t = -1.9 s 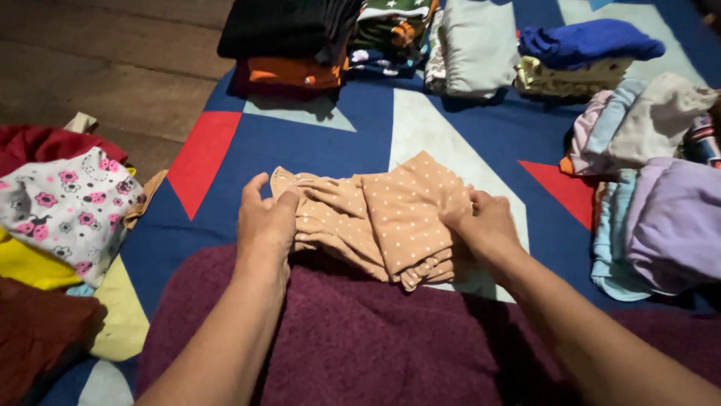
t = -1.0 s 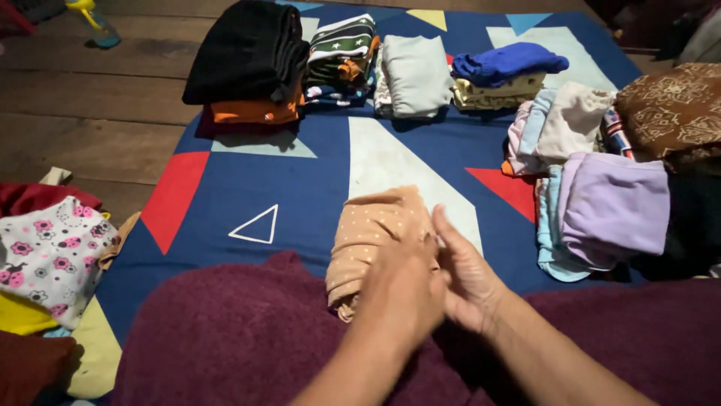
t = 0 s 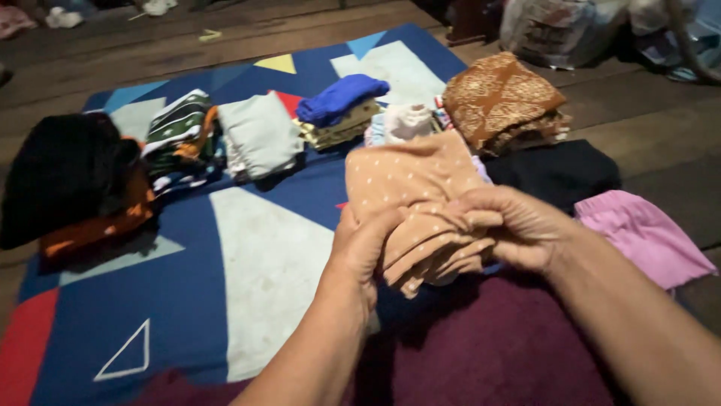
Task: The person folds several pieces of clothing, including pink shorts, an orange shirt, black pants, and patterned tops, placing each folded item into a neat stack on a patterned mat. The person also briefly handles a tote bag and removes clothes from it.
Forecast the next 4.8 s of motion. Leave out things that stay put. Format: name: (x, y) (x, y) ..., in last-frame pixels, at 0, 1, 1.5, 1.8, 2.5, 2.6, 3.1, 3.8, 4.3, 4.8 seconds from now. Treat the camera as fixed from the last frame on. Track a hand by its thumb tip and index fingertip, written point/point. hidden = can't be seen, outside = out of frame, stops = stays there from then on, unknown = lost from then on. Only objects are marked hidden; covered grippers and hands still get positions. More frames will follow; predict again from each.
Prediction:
tan polka-dot garment: (419, 209) (512, 72) (506, 98) (505, 93) (493, 107) stops
white top with pink ladybug print: outside outside outside outside outside outside outside outside (171, 280) (201, 292)
left hand: (403, 213)/(401, 191) (487, 89)/(471, 52) (482, 139)/(483, 118) (448, 156)/(443, 132) (172, 298)/(158, 276) (116, 322)/(99, 300) outside outside (120, 320)/(134, 294) (173, 311)/(169, 282)
right hand: (457, 199)/(451, 210) (561, 74)/(556, 39) (544, 99)/(588, 66) (535, 90)/(574, 51) (219, 262)/(209, 229) (176, 295)/(162, 266) outside (63, 403)/(65, 399) (150, 252)/(114, 277) (196, 300)/(175, 302)

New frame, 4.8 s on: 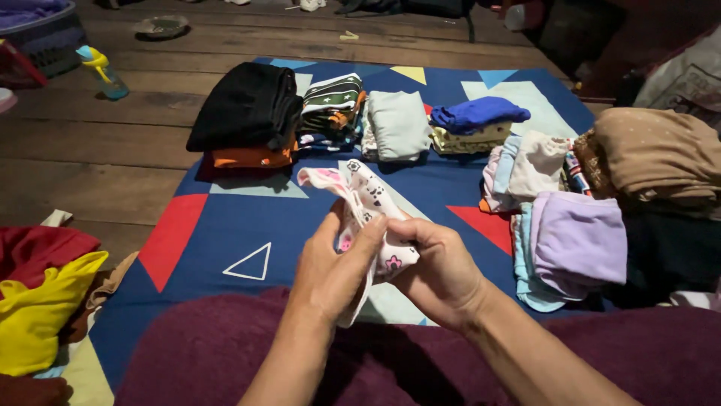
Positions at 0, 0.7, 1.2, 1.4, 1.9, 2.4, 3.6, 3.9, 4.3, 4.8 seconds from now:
white top with pink ladybug print: (366, 226) (424, 214) (383, 250) (388, 254) (383, 214) (345, 258) (341, 227) (342, 230) (353, 237) (374, 268)
left hand: (374, 225)/(354, 206) (372, 237)/(356, 170) (352, 203)/(351, 212) (351, 195)/(366, 204) (312, 190)/(328, 181) (285, 270)/(277, 252) (301, 249)/(303, 232) (282, 270)/(285, 259) (278, 284)/(279, 283) (266, 277)/(265, 277)
right hand: (394, 221)/(370, 220) (439, 159)/(423, 158) (466, 185)/(443, 195) (457, 231)/(442, 232) (471, 244)/(469, 227) (444, 271)/(452, 253) (416, 239)/(417, 222) (415, 255)/(420, 238) (460, 252)/(451, 249) (463, 252)/(458, 256)

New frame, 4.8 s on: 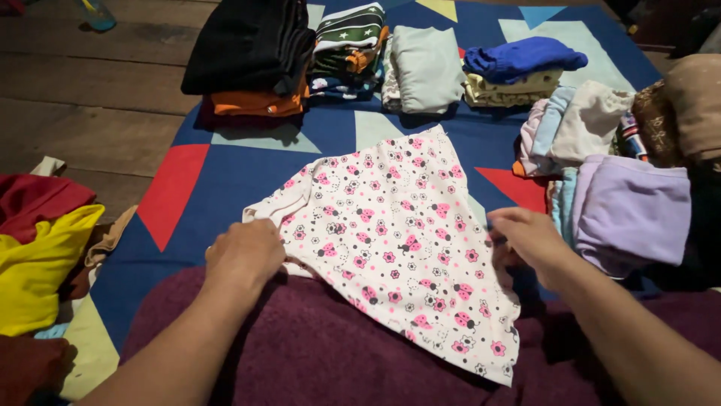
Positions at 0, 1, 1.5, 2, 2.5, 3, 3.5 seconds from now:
white top with pink ladybug print: (389, 237) (382, 224) (382, 228) (387, 219) (384, 213) (378, 215) (377, 213)
left hand: (270, 242)/(269, 241) (257, 227)/(253, 209) (265, 218)/(266, 179) (269, 207)/(274, 166) (259, 243)/(272, 233) (255, 247)/(257, 234) (254, 245)/(257, 233)
right hand: (489, 224)/(482, 228) (498, 191)/(496, 189) (452, 173)/(450, 158) (484, 156)/(491, 124) (417, 322)/(402, 286) (458, 363)/(438, 318) (479, 304)/(505, 281)

